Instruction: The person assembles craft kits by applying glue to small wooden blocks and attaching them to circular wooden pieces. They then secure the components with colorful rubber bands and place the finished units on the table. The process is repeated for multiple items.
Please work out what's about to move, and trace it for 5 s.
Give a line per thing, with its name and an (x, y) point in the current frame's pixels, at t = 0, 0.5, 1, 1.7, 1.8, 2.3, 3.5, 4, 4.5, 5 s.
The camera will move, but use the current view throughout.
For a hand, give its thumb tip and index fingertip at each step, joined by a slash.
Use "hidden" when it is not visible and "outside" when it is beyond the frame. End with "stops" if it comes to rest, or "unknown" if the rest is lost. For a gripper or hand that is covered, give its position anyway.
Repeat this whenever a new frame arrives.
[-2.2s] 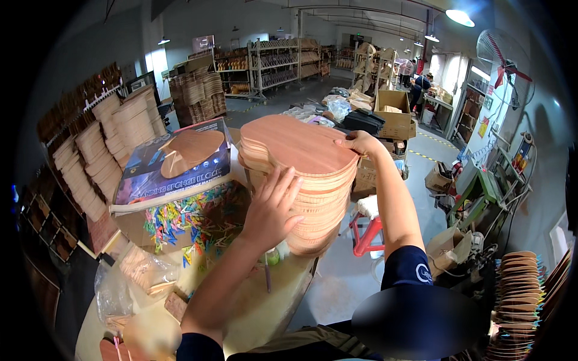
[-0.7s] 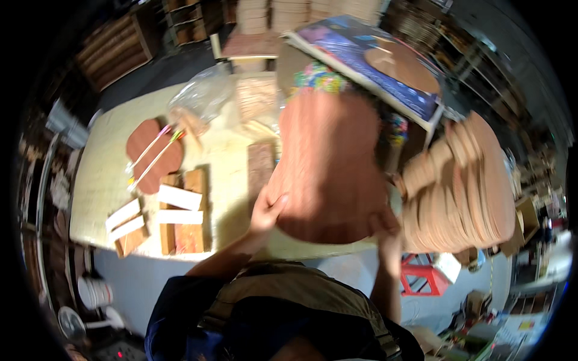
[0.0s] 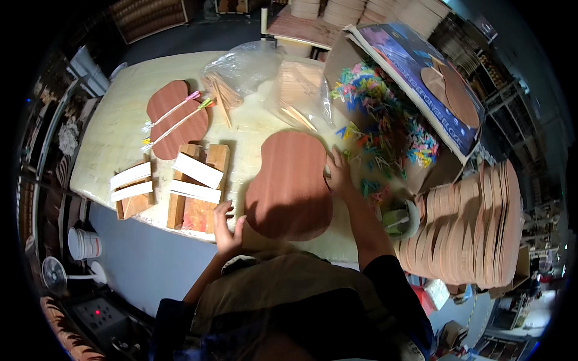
short wooden brace strip: hidden (195, 199) (229, 173) (294, 176) stops
left hand: (242, 217)/(230, 202) (190, 202)/(192, 200) (227, 178)/(226, 177) (295, 178)/(297, 177) (296, 177)/(297, 177) (296, 178)/(296, 179) (295, 180)/(294, 179) (294, 177)/(298, 168) (139, 200)/(138, 202) (138, 199)/(138, 201)
right hand: (328, 173)/(327, 152) (332, 175)/(332, 165) (346, 188)/(350, 179) (336, 181)/(332, 182) (338, 185)/(334, 185) (338, 155)/(344, 152) (336, 129)/(342, 121) (340, 175)/(343, 169) (351, 190)/(352, 185) (367, 196)/(369, 193)

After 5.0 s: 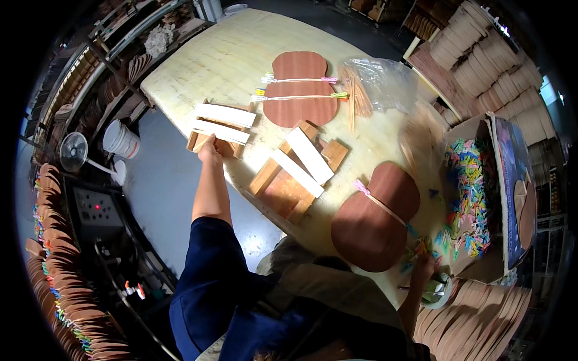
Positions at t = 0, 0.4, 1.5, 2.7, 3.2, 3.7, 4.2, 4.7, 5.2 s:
guitar-shaped wooden panel: (376, 218) (376, 218) (376, 218) (376, 218) (376, 218) (376, 218) (376, 202) (302, 81) (299, 86)
long wooden brace strip: (218, 138) (276, 124) (362, 228) (358, 223) (358, 221) (365, 225) (307, 84) stops
yellow clothespin: hidden hidden (399, 254) (342, 90) stops
lime green clothespin: hidden hidden hidden (333, 202) (332, 201) (270, 81) stops
left hand: (214, 137)/(213, 139) (270, 148)/(271, 147) (369, 230)/(370, 228) (365, 229)/(372, 225) (368, 228)/(375, 224) (369, 231)/(376, 223) (333, 230)/(337, 227) (275, 101)/(270, 98) (274, 110)/(270, 112)
right hand: (422, 256)/(425, 254) (418, 264)/(418, 261) (405, 258)/(405, 258) (323, 197)/(324, 193) (325, 201)/(326, 195) (340, 192)/(339, 187) (448, 261)/(444, 251) (444, 313)/(447, 303) (433, 326)/(435, 319)

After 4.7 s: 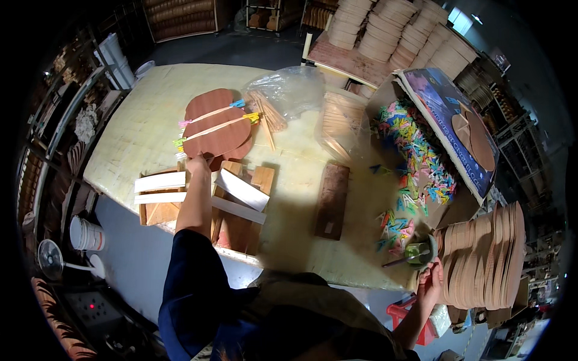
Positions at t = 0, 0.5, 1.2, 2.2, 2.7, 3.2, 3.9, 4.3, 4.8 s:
guitar-shaped wooden panel: hidden hidden hidden (510, 255) (499, 239) (329, 218) stops
short wooden brace strip: hidden hidden hidden hidden hidden hidden (231, 213) (260, 188) (325, 206)
left hand: (200, 151)/(195, 150) (202, 160)/(199, 163) (193, 146)/(193, 143) (484, 283)/(507, 277) (462, 254)/(467, 220) (301, 221)/(296, 211) (225, 212)/(227, 213) (270, 195)/(270, 194) (341, 206)/(340, 206)
right hand: (438, 267)/(437, 258) (435, 283)/(434, 276) (429, 278)/(426, 273) (512, 281)/(511, 283) (511, 292)/(522, 289) (356, 249)/(356, 248) (378, 215)/(380, 208) (383, 203)/(385, 201) (371, 214)/(373, 210)

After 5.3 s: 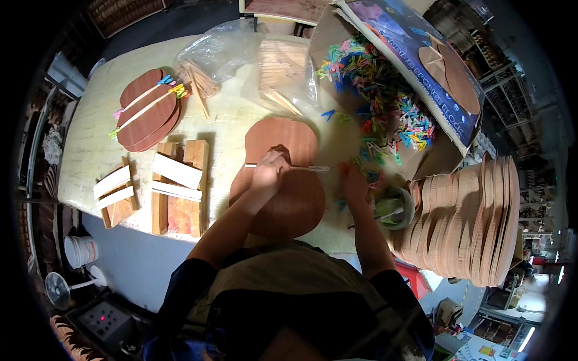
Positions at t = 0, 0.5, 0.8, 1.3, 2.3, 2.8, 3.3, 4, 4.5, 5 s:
short wooden brace strip: (280, 166) (280, 167) (278, 166) (261, 166) (275, 165) stops
long wooden brace strip: hidden hidden hidden hidden hidden (116, 201) (114, 202) (269, 195) stops
orange clothespin: (345, 168) (292, 140) (251, 145) (244, 163) (235, 162) stops
dark blue clothespin: hidden hidden hidden hidden hidden hidden hidden (328, 192) (322, 197) (172, 95)
white clothespin: hidden hidden hidden hidden hidden hidden hidden hidden (347, 188) (327, 175)
left hand: (284, 168)/(285, 168) (287, 167)/(286, 167) (288, 167)/(291, 165) (286, 163)/(293, 151) (273, 167)/(272, 157) (117, 203)/(120, 202) (120, 199)/(121, 201) (270, 191)/(269, 192) (274, 191)/(274, 191) (276, 193)/(277, 191)
right hand: (343, 169)/(351, 168) (292, 142)/(293, 131) (247, 137)/(245, 136) (234, 161)/(234, 160) (331, 152)/(334, 145) (333, 173)/(335, 167) (333, 180)/(333, 174) (343, 187)/(340, 185) (331, 195)/(329, 194) (346, 188)/(352, 181)

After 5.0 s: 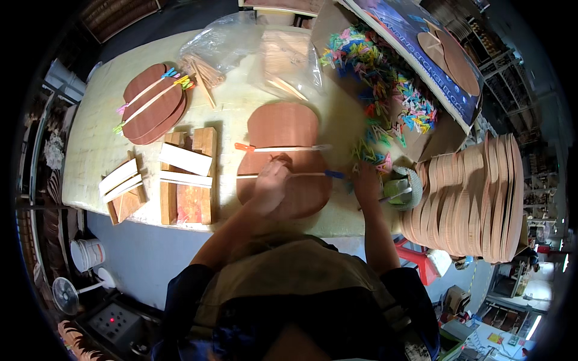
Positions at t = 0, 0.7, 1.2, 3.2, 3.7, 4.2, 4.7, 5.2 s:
guitar-shaped wooden panel: (284, 162) (284, 162) (284, 162) (150, 104) stops
guitar-shaped wooden panel: hidden hidden hidden hidden (502, 193) (533, 203) (286, 169) (287, 163)
long wooden brace strip: (284, 175) (290, 177) (286, 177) (150, 105) stops
white clothespin: (335, 156) (302, 132) (282, 124) hidden (120, 132) stops
left hand: (287, 176)/(288, 175) (294, 178)/(295, 177) (297, 179)/(296, 177) (149, 103)/(140, 100) (461, 224)/(492, 214) (475, 224)/(494, 187) (250, 185)/(248, 178) (184, 189)/(181, 190)
right hand: (355, 170)/(361, 164) (310, 123)/(320, 119) (284, 124)/(288, 120) (490, 247)/(491, 242) (511, 225)/(509, 228) (548, 253)/(554, 249) (330, 198)/(329, 192) (350, 178)/(351, 171)

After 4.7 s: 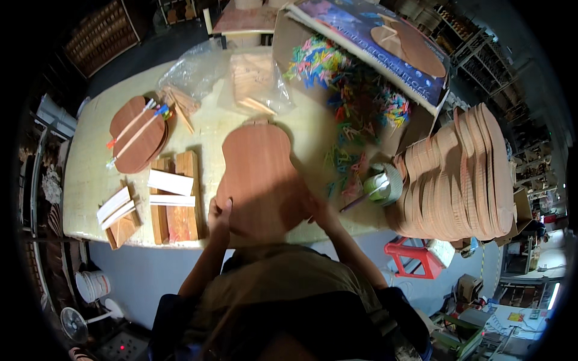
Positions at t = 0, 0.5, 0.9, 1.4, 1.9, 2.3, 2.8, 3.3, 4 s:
short wooden brace strip: hidden (179, 204) (174, 206) (263, 165) (263, 168) (266, 168) (269, 170) (271, 169) hidden
left hand: (231, 201)/(228, 195) (172, 211)/(171, 212) (167, 204)/(168, 204) (264, 162)/(264, 163) (262, 163)/(263, 163) (264, 165)/(265, 165) (266, 166)/(266, 166) (267, 166)/(266, 166) (270, 164)/(272, 158)
right hand: (311, 204)/(310, 199) (329, 183)/(329, 177) (319, 180)/(319, 174) (313, 153)/(311, 153) (306, 156)/(304, 157) (326, 159)/(324, 153) (332, 175)/(328, 169) (323, 166)/(328, 162) (219, 156)/(219, 155)

